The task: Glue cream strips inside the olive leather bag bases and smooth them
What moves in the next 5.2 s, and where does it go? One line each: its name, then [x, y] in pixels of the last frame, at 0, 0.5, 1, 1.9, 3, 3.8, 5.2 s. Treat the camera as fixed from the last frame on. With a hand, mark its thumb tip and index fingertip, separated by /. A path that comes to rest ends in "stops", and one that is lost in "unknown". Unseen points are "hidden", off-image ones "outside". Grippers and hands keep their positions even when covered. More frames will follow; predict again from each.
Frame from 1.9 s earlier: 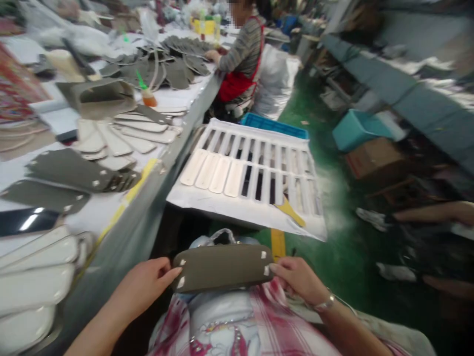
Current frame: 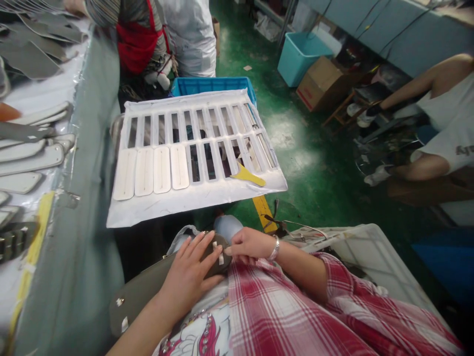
olive leather bag with studded base: [164, 285] [163, 286] [159, 286] [133, 301] [132, 303] [153, 290] [136, 311]
left hand: [217, 274]/[221, 249] [217, 269]/[221, 250] [124, 299]/[117, 286] [97, 320]/[95, 340] [105, 326]/[81, 298] [155, 311]/[143, 275] [89, 317]/[99, 289]
right hand: [225, 253]/[237, 260] [226, 240]/[224, 235] [215, 239]/[209, 221] [133, 332]/[123, 282] [197, 284]/[180, 247] [178, 301]/[165, 258] [134, 256]/[144, 256]

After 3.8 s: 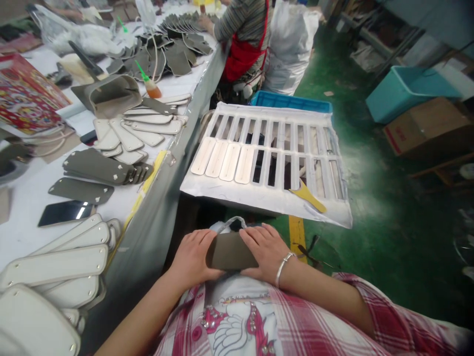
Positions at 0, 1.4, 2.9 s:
olive leather bag with studded base: [231, 251] [228, 258] [256, 259]
left hand: [221, 270]/[218, 238] [185, 246]/[188, 231] [225, 229]/[224, 210]
right hand: [240, 272]/[237, 233] [231, 218]/[227, 223] [291, 239]/[283, 213]

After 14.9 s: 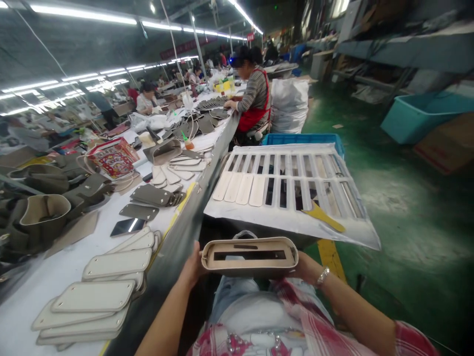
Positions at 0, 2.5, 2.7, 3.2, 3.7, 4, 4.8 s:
olive leather bag with open base: [250, 256] hidden hidden hidden hidden hidden [242, 219]
cream strip with olive lining: [257, 190] [257, 182] [259, 180] [266, 175] [261, 167] [265, 158] [211, 138]
right hand: [283, 247]/[278, 256] [256, 185]/[258, 186] unknown

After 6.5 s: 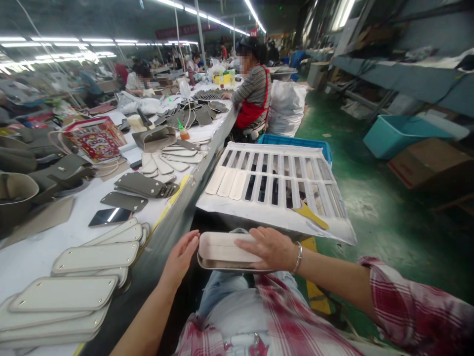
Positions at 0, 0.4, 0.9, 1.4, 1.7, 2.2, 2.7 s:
olive leather bag with open base: [237, 265] [235, 269] [238, 255] [242, 258] [244, 254] [247, 259] [246, 254]
cream strip with olive lining: [233, 248] [234, 256] [236, 251] [244, 255] stops
left hand: [196, 239]/[198, 232] [212, 251]/[206, 236] [241, 275]/[242, 258] [251, 278]/[264, 256] [244, 267]/[248, 246] [243, 235]/[235, 242] [276, 285]/[285, 259]
right hand: [254, 264]/[238, 240] [256, 276]/[237, 250] [253, 273]/[238, 244] [290, 257]/[283, 246] [296, 256]/[285, 245] [289, 253]/[280, 243] [294, 250]/[281, 244]

